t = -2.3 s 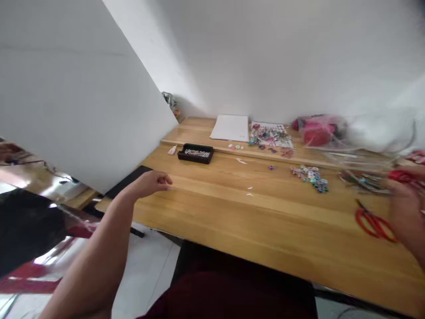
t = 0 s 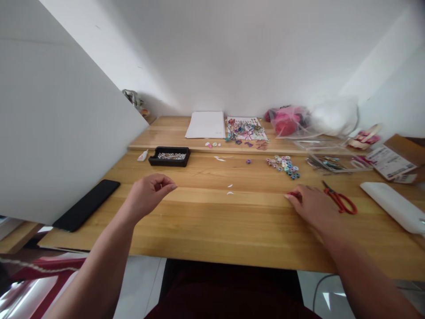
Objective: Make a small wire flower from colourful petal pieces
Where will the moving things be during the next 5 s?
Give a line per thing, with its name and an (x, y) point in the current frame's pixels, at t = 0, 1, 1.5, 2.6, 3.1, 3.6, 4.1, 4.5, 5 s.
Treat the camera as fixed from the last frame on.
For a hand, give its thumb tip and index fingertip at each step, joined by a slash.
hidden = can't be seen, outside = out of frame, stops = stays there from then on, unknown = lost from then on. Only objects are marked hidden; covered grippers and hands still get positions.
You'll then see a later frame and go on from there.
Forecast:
thin red wire strand: (232, 191) (234, 198) (240, 204) (237, 200) (239, 195) (241, 196) (235, 190) (231, 188) (236, 185)
left hand: (176, 185)/(172, 189) (185, 192)/(181, 194) (218, 207)/(217, 211) (218, 194)/(217, 198) (215, 188)/(214, 191) (228, 189)/(225, 190) (232, 186)/(230, 188) (229, 186)/(228, 187) (232, 191)/(228, 179)
right hand: (288, 193)/(293, 196) (290, 195)/(287, 193) (259, 203)/(255, 185) (256, 201)/(257, 208) (260, 198)/(261, 202) (250, 199)/(253, 173) (232, 190)/(232, 185) (234, 189)/(233, 191) (237, 185)/(237, 189)

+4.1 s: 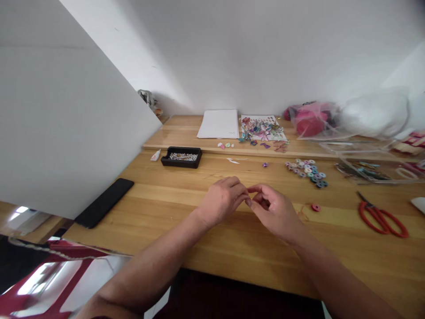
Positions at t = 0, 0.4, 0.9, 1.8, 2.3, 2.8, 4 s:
left hand: (248, 194)/(245, 196) (245, 194)/(243, 195) (248, 200)/(244, 186) (232, 177)/(231, 183) (138, 179)/(122, 165) (115, 201)/(97, 185) (114, 195)/(97, 182)
right hand: (248, 199)/(247, 192) (250, 197)/(249, 200) (255, 193)/(254, 198) (250, 196)/(250, 197) stops

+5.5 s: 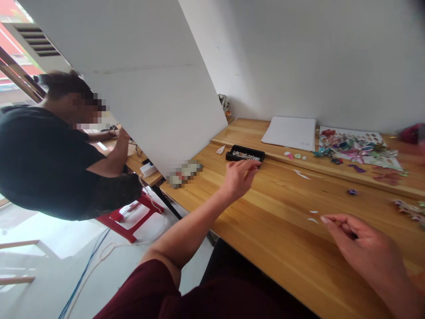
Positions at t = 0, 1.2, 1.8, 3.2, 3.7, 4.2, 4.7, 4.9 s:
thin red wire strand: (322, 218) (335, 218) (335, 213) (334, 218) (370, 225) (380, 228) (377, 227) (348, 216)
left hand: (256, 169)/(262, 165) (336, 214)/(325, 215) (327, 194)/(324, 199) (339, 214)/(327, 215) (306, 180)/(307, 187) (304, 199)/(306, 201) (287, 183)/(289, 182) (307, 186)/(305, 185)
right hand: (326, 220)/(326, 220) (340, 219)/(337, 218) (345, 218)/(341, 218) (338, 218)/(337, 218) (380, 211)/(376, 212) (388, 213)/(381, 214) (378, 215)/(373, 215) (354, 217)/(349, 217)

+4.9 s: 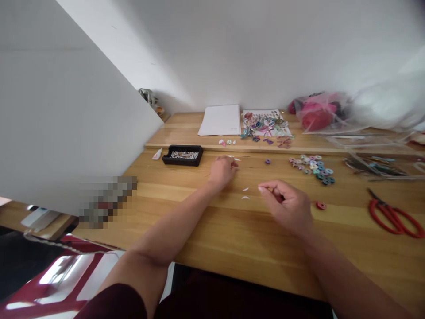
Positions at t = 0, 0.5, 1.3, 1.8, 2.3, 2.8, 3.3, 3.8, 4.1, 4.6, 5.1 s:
left hand: (237, 168)/(236, 168) (260, 167)/(257, 166) (225, 168)/(226, 167) (226, 173)/(224, 173) (223, 172)/(222, 173) (225, 173)/(222, 173) (223, 173)/(220, 172) (230, 176)/(236, 177) (227, 178)/(233, 181) (212, 173)/(215, 175) (212, 173)/(213, 174)
right hand: (262, 188)/(261, 189) (256, 195)/(253, 196) (268, 183)/(266, 184) (267, 184)/(265, 184) (268, 183)/(267, 184) (268, 182)/(267, 184) (266, 183)/(266, 185) stops

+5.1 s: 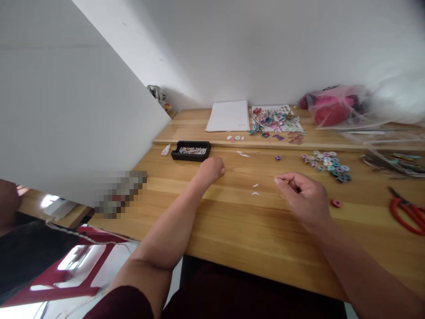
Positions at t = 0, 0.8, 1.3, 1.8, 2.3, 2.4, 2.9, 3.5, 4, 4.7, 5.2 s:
thin red wire strand: (275, 179) (277, 179) (285, 175) (285, 176) (282, 177) (282, 178) (283, 177) (282, 177) (282, 175) (281, 175) (286, 174)
left hand: (220, 168)/(222, 169) (250, 163)/(252, 163) (254, 169)/(254, 171) (253, 173)/(252, 174) (257, 176)/(259, 177) (257, 176)/(260, 178) (258, 176)/(256, 179) (254, 176)/(255, 179) (252, 175)/(253, 178) stops
right hand: (277, 180)/(276, 181) (278, 177)/(276, 179) (285, 172)/(284, 173) (286, 173)/(286, 178) (284, 174)/(285, 180) (283, 174)/(285, 181) (286, 174)/(286, 180) (283, 175)/(284, 180) (286, 173)/(286, 177) (284, 173)/(283, 173) (290, 171)/(287, 174)

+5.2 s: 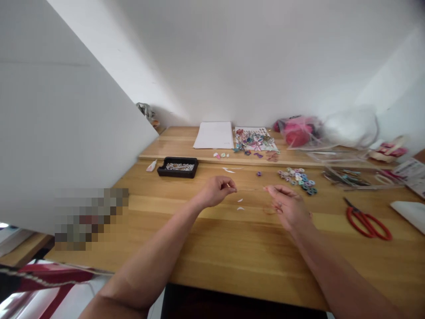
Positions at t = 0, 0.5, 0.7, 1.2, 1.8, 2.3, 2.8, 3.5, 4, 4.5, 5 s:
left hand: (235, 190)/(235, 193) (236, 190)/(234, 193) (236, 189)/(234, 192) (240, 191)/(238, 193) (245, 196)/(245, 197) (247, 196)/(245, 198) (241, 192)/(240, 194) (228, 193)/(227, 193) (224, 189)/(219, 191) (225, 191)/(224, 192) (226, 184)/(226, 188)

